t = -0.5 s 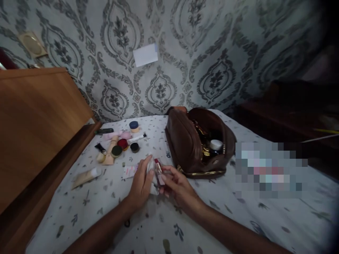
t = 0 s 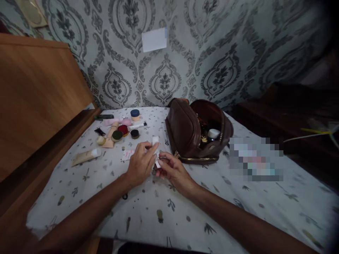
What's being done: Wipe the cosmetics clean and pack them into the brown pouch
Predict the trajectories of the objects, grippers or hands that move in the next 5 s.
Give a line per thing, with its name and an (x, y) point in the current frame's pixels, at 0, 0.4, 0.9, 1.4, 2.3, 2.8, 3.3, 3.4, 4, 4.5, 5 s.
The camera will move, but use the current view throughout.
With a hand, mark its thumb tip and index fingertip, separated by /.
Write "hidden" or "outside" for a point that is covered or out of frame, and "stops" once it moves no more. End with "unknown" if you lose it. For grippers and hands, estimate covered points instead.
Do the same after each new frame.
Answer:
white wipe: (156, 143) (145, 168) (150, 162) (144, 164) (148, 156) (144, 169) (147, 160) (149, 161) (161, 172) (158, 172) (148, 162)
small pink lip gloss: (157, 160) (152, 163) (156, 166) (150, 161) (155, 161) (152, 167) (154, 166) (156, 163) (163, 150) (160, 155) (157, 165)
left hand: (154, 154)/(159, 143) (149, 144)/(148, 154) (155, 156)/(154, 149) (145, 144)/(148, 155) (156, 156)/(152, 145) (148, 146)/(148, 158) (151, 150)/(152, 154) (151, 152)/(156, 148) (161, 167)/(167, 166) (157, 163)/(158, 168) (148, 149)/(147, 155)
right hand: (158, 160)/(156, 157) (153, 167)/(150, 160) (152, 169)/(152, 162) (151, 169)/(150, 159) (157, 162)/(153, 155) (153, 172)/(146, 167) (155, 167)/(150, 158) (157, 165)/(153, 155) (165, 152)/(162, 141) (163, 157)/(157, 146) (159, 162)/(157, 157)

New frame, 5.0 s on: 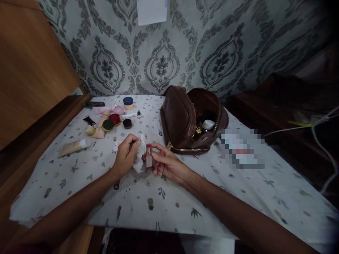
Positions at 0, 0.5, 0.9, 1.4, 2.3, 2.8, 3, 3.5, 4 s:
white wipe: (140, 154) (147, 159) (139, 159) (148, 170) hidden hidden hidden hidden hidden
small pink lip gloss: (149, 156) (148, 153) (151, 147) (160, 147) (221, 118) (213, 125) hidden hidden hidden
left hand: (140, 140)/(139, 146) (152, 155)/(154, 154) (146, 144)/(144, 143) (159, 149)/(152, 152) (199, 152)/(204, 142) (200, 152)/(205, 142) (200, 152)/(206, 142) (204, 153)/(210, 139) (204, 154)/(212, 137)
right hand: (152, 153)/(149, 148) (153, 148)/(155, 148) (157, 145)/(160, 146) (164, 152)/(164, 145) (220, 120)/(221, 107) (212, 128)/(207, 126) (213, 128)/(205, 129) (197, 135)/(199, 131) (200, 132)/(197, 133)

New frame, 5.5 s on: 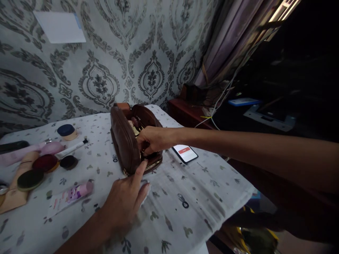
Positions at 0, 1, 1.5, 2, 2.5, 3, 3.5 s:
left hand: (146, 183)/(148, 160) (145, 182)/(147, 162) (145, 183)/(147, 162) (144, 183)/(147, 160) (144, 182)/(148, 160) (143, 181)/(145, 157) (127, 172)/(140, 155)
right hand: (147, 154)/(141, 155) (148, 155)/(144, 151) (141, 158)/(142, 158) (149, 154)/(149, 156) (146, 157)/(145, 156) (154, 148)/(149, 144) (159, 153)/(151, 151)

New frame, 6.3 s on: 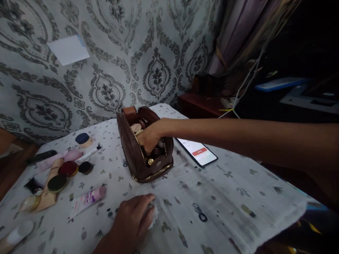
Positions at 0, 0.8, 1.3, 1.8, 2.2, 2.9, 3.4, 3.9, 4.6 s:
white wipe: (154, 214) (154, 212) (144, 212) (34, 227) (11, 174) (11, 185) (11, 197) (67, 243) (67, 236)
dark bottle with green cap: (42, 157) (42, 157) (42, 157) (42, 157) (42, 157) (47, 155) (35, 167) (96, 198) (104, 212)
pink and white printed cream tube: (89, 200) (89, 200) (89, 200) (89, 200) (89, 200) (89, 200) (89, 200) (89, 200) (80, 184)
left hand: (151, 208)/(157, 198) (153, 203)/(157, 206) (149, 215)/(147, 202) (38, 222)/(49, 213) (18, 173)/(21, 170) (46, 156)/(45, 152) (31, 167)/(40, 159) (71, 201)/(74, 202) (73, 207)/(76, 197)
right hand: (145, 148)/(143, 150) (146, 126)/(138, 129) (117, 204)/(113, 203) (107, 214)/(111, 210) (110, 215)/(111, 217) unknown

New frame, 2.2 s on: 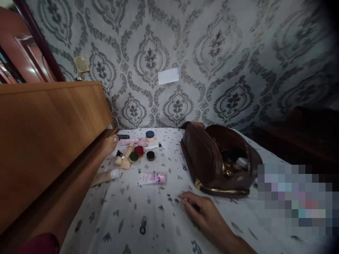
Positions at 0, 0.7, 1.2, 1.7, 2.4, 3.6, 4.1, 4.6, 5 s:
white wipe: (115, 139) (122, 144) (129, 150) (152, 196) (150, 192) (151, 192) (175, 190) (172, 197) (151, 201)
dark bottle with green cap: (123, 137) (126, 136) (140, 139) (173, 179) (177, 194) (173, 193) (181, 197) (178, 198) (171, 197)
pink and white printed cream tube: (154, 179) (154, 179) (154, 179) (154, 179) (157, 163) stops
left hand: (118, 140)/(118, 139) (126, 137)/(125, 134) (142, 139)/(141, 136) (158, 171)/(155, 173) (157, 175)/(155, 171) (156, 172)/(150, 181) (176, 173)/(175, 173) (175, 200)/(166, 195) (154, 185)/(151, 191)

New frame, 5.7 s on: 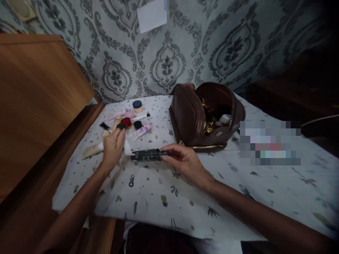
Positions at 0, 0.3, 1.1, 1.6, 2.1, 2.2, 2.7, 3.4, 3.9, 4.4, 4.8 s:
white wipe: (126, 147) (159, 162) (132, 161) (155, 167) (131, 164) (130, 165) (128, 168) (131, 172) (133, 160) (130, 156) (134, 153)
dark bottle with green cap: (149, 155) (145, 154) (148, 156) (147, 161) (148, 162) (148, 160) (148, 165) (149, 166) (153, 156) (156, 153) (157, 148)
left hand: (125, 131)/(123, 142) (161, 146)/(159, 152) (131, 147)/(128, 156) (158, 149)/(154, 155) (143, 173)/(136, 160) (141, 172)/(135, 161) (130, 155)/(128, 164) (140, 179)/(135, 170) (144, 158)/(138, 156) (135, 137)/(137, 152) (140, 136)/(140, 148)
right hand: (162, 157)/(160, 150) (160, 157)/(164, 149) (159, 158)/(160, 154) (161, 163)/(159, 157) (160, 164)/(159, 158) (160, 163)/(159, 156) (159, 164)/(160, 162) (161, 166)/(160, 158) (168, 154)/(165, 152) (171, 154)/(169, 148) (174, 149)/(174, 144)

